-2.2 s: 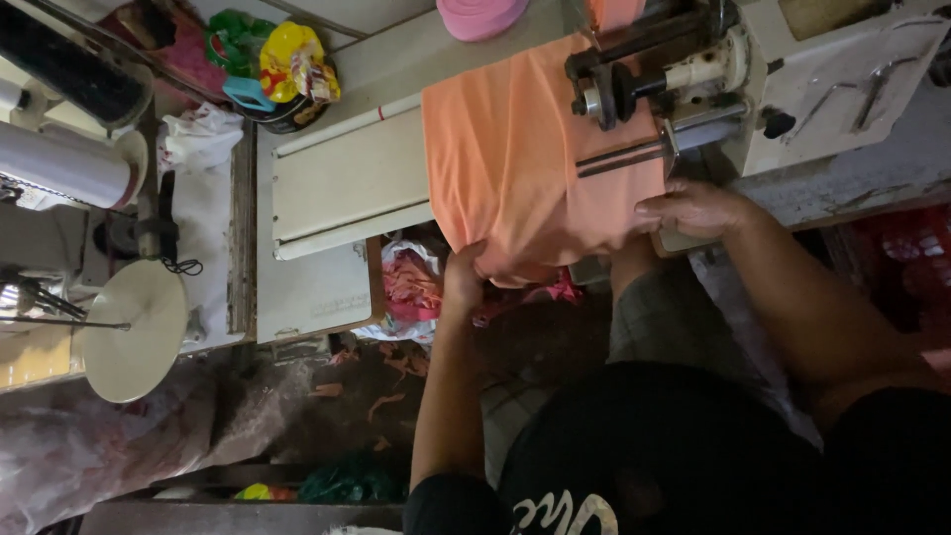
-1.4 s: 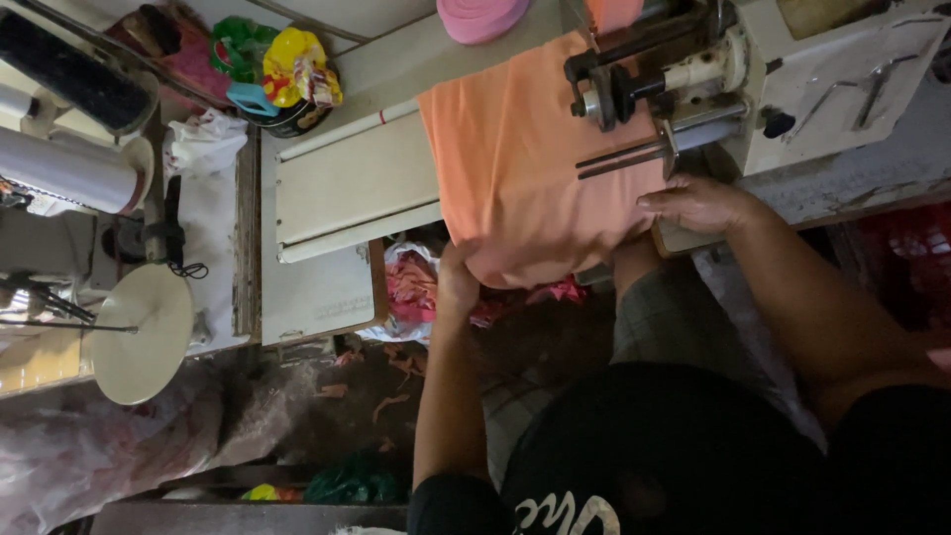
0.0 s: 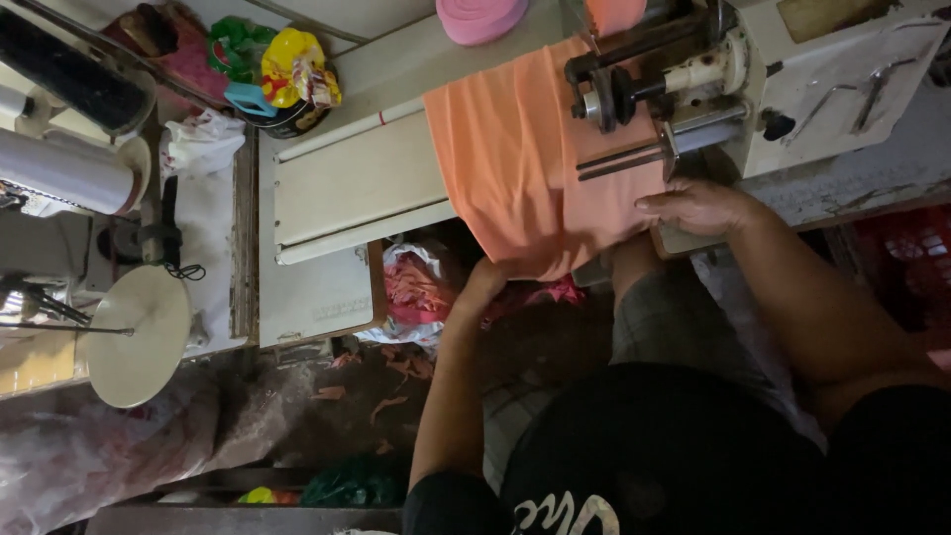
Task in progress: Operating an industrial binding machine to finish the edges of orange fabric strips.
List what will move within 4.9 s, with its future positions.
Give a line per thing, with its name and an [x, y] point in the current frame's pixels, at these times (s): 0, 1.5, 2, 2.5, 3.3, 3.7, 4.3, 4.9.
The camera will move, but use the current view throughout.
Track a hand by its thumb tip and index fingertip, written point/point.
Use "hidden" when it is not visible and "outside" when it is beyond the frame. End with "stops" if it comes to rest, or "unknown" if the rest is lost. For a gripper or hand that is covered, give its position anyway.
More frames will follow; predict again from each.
left hand: [518, 261]/[513, 251] [496, 237]/[480, 222] [511, 258]/[513, 256] [491, 242]/[503, 232] [516, 291]/[497, 256] [498, 249]/[496, 244] [497, 247]/[500, 228] [523, 273]/[513, 249]
right hand: [632, 198]/[628, 218] [635, 200]/[622, 220] [639, 205]/[617, 218] [636, 207]/[613, 223] [638, 207]/[617, 221] [637, 205]/[619, 218] [642, 200]/[637, 220] [636, 183]/[638, 197]

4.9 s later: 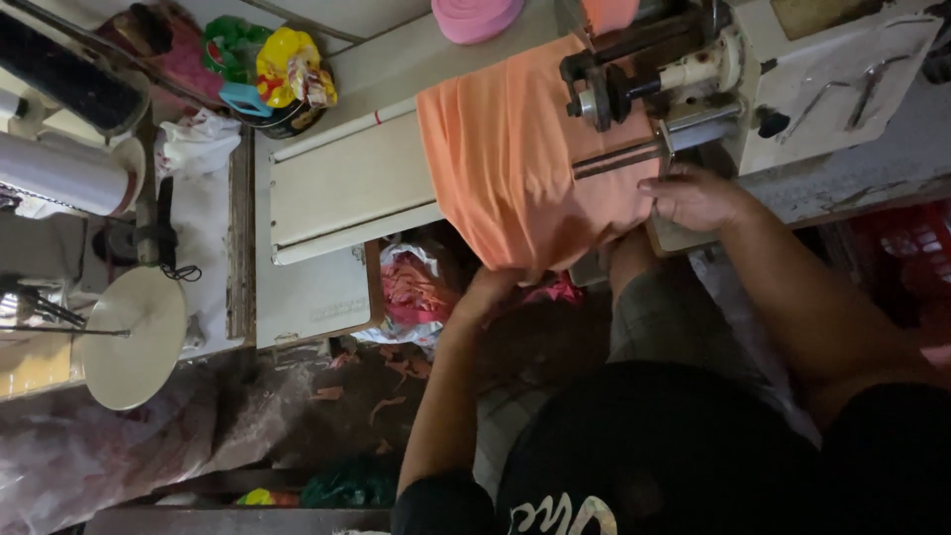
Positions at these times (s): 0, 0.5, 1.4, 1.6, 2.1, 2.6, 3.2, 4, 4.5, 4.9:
left hand: [520, 270]/[509, 246] [511, 278]/[498, 268] [495, 271]/[493, 261] [507, 278]/[495, 264] [471, 258]/[474, 243] [457, 237]/[458, 219] [497, 251]/[490, 240] [497, 255]/[489, 245] [458, 240]/[467, 248] [489, 251]/[489, 235]
right hand: [630, 178]/[631, 192] [636, 183]/[635, 196] [642, 186]/[645, 201] [640, 197]/[647, 216] [625, 199]/[632, 219] [626, 202]/[628, 226] [632, 200]/[623, 221] [633, 199]/[629, 223] [636, 198]/[617, 213] [636, 198]/[617, 214]

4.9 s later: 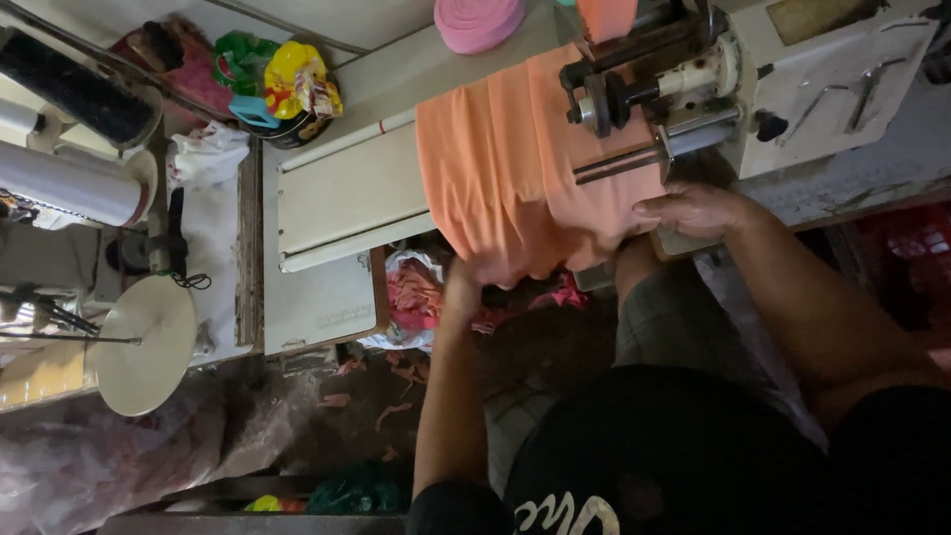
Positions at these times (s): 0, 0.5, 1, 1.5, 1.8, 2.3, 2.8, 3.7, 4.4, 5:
left hand: [492, 257]/[492, 241] [493, 265]/[492, 254] [524, 279]/[515, 270] [484, 272]/[485, 254] [507, 272]/[506, 254] [464, 261]/[467, 243] [464, 249]/[467, 227] [460, 243]/[464, 219] [486, 251]/[485, 233] [478, 262]/[480, 250]

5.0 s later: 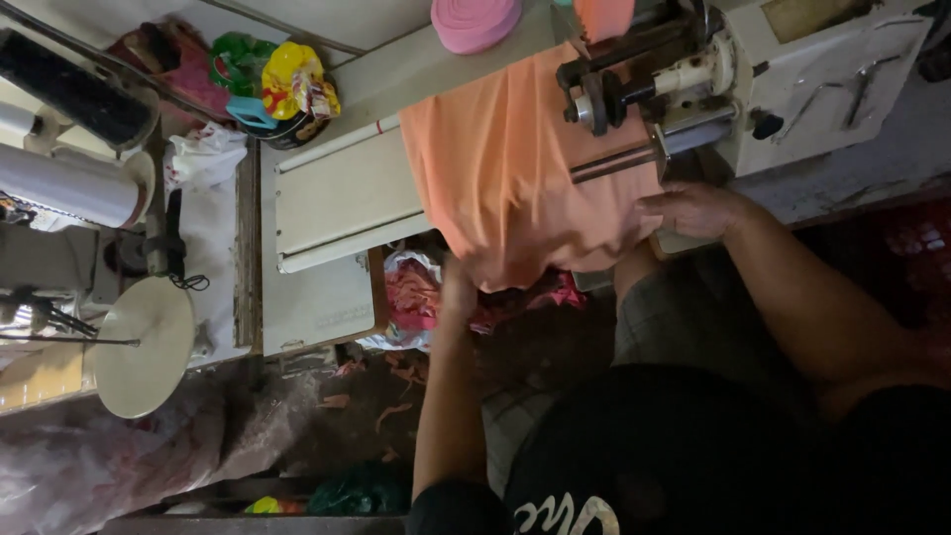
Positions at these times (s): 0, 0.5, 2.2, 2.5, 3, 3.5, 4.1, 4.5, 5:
left hand: [474, 258]/[476, 246] [475, 256]/[474, 249] [464, 250]/[471, 237] [493, 259]/[486, 244] [468, 244]/[475, 222] [485, 244]/[475, 219] [491, 266]/[490, 252] [521, 277]/[522, 270] [503, 265]/[499, 253]

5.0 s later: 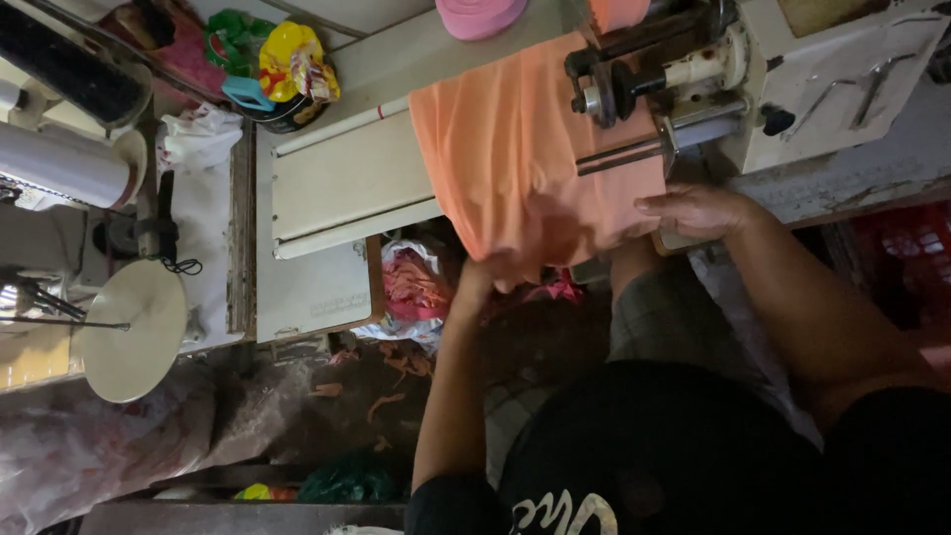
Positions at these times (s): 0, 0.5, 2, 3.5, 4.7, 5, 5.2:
left hand: [503, 262]/[499, 250] [487, 250]/[486, 235] [483, 251]/[483, 233] [503, 275]/[496, 262] [508, 264]/[508, 264] [469, 243]/[469, 219] [494, 266]/[498, 255]
right hand: [636, 205]/[607, 218] [633, 206]/[609, 222] [637, 207]/[608, 216] [635, 207]/[612, 227] [633, 204]/[611, 221] [642, 204]/[611, 210] [650, 204]/[630, 227]

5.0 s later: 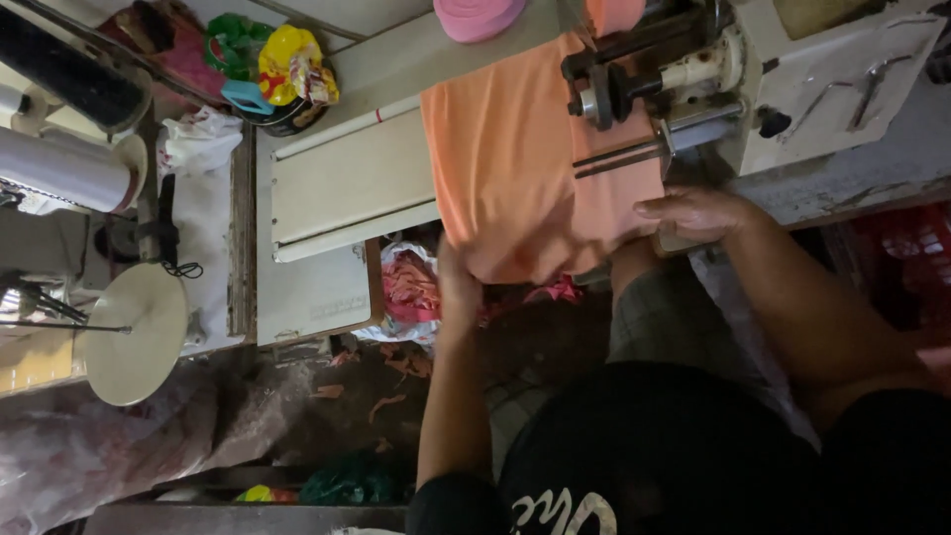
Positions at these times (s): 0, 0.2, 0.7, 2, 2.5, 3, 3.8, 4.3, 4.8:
left hand: [470, 244]/[469, 219] [494, 267]/[498, 255] [501, 266]/[504, 252] [477, 245]/[476, 245] [486, 249]/[487, 241] [496, 242]/[494, 218] [503, 268]/[497, 246] [489, 249]/[489, 231] [496, 240]/[495, 224]
right hand: [642, 204]/[611, 211] [650, 204]/[630, 227] [635, 206]/[605, 213] [640, 206]/[610, 221] [638, 210]/[611, 224] [643, 209]/[618, 225] stops

